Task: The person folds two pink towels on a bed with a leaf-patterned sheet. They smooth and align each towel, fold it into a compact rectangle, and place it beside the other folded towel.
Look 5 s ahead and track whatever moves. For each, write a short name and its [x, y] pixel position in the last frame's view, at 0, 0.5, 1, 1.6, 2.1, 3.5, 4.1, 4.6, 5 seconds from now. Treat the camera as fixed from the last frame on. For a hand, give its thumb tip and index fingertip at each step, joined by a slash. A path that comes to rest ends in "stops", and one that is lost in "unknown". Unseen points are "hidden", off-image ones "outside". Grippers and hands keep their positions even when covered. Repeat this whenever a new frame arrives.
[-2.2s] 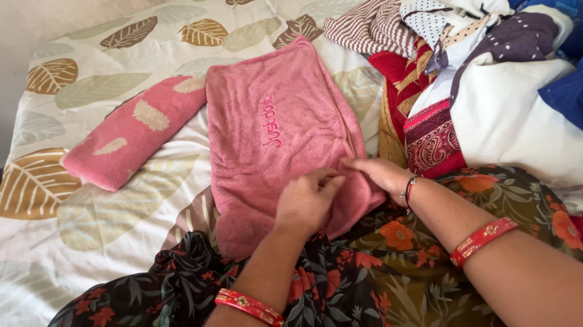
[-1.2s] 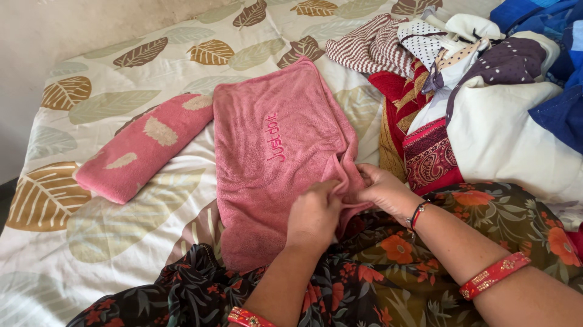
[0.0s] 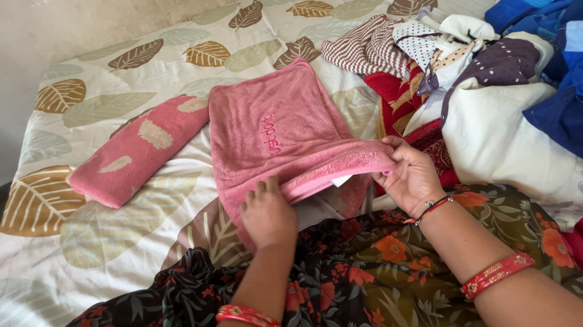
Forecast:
plain pink towel with embroidered lettering: [287, 150] [286, 139] [280, 147] [265, 127] [268, 137] [264, 119] [273, 145] [283, 157] [287, 155]
left hand: [274, 201]/[272, 185] [216, 189]/[222, 178] [217, 219]/[227, 205] [204, 149]/[185, 149] [214, 165]/[204, 158] [216, 175]/[222, 158] [236, 199]/[237, 196] [238, 196]/[233, 175] [221, 176]/[220, 170]
right hand: [394, 153]/[388, 141] [409, 148]/[404, 140] [403, 150]/[394, 149] [328, 116]/[332, 100] [317, 140]/[332, 136] [318, 153]/[311, 133] [332, 162]/[324, 157] [326, 176]/[327, 149] [333, 143]/[336, 132]

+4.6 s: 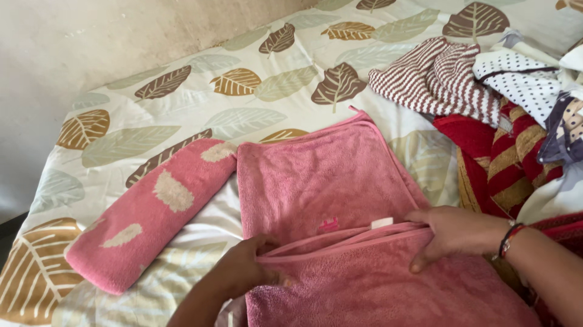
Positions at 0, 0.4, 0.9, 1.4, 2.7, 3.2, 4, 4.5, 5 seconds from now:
plain pink towel with embroidered lettering: [346, 232] [352, 229] [336, 195] [322, 195] [307, 188] [307, 189] [311, 190] [307, 182] [319, 208]
left hand: [287, 289]/[278, 249] [265, 257]/[263, 242] [239, 182]/[227, 173] [300, 180]/[288, 160] [240, 249]/[248, 224] [258, 269]/[249, 226] [250, 260]/[252, 241] [239, 241]/[242, 218] [232, 276]/[243, 259]
right hand: [412, 270]/[403, 219] [416, 216]/[415, 196] [376, 152]/[377, 133] [312, 183]/[311, 148] [387, 205]/[369, 189] [365, 261]/[331, 210] [365, 252]/[347, 207] [375, 230]/[354, 196] [421, 218]/[397, 198]

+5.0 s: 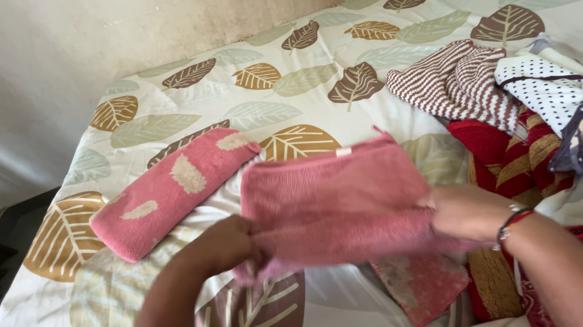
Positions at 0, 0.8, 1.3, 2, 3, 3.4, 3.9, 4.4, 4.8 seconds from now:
plain pink towel with embroidered lettering: [342, 207] [348, 211] [356, 199] [345, 207] [349, 207] [352, 206] [301, 165] [170, 142] [144, 119]
left hand: [254, 266]/[264, 251] [258, 203]/[240, 191] [300, 179]/[289, 157] [330, 195]/[315, 174] [304, 196]/[275, 180] [271, 205]/[257, 206] [215, 174]/[222, 181] [98, 182]/[111, 189] [51, 145]/[61, 150]
right hand: [448, 226]/[422, 204] [411, 157]/[418, 143] [348, 215]/[345, 182] [382, 194]/[388, 162] [391, 189]/[396, 157] [417, 184]/[424, 189] [399, 144]/[380, 146] [257, 87]/[260, 94] [228, 66]/[238, 67]

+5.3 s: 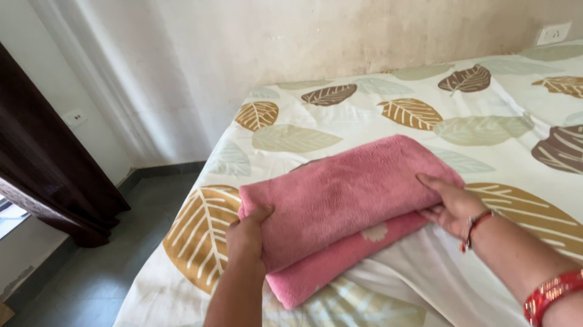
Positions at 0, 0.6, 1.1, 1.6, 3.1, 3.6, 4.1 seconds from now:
plain pink towel with embroidered lettering: [346, 195] [343, 195] [340, 201] [341, 207] [313, 186] stops
left hand: [266, 208]/[260, 217] [286, 207]/[266, 174] [297, 217]/[287, 202] [300, 227]/[289, 211] outside outside outside
right hand: [421, 178]/[423, 178] [351, 191]/[351, 159] [349, 204]/[345, 179] [359, 215]/[354, 193] outside outside outside

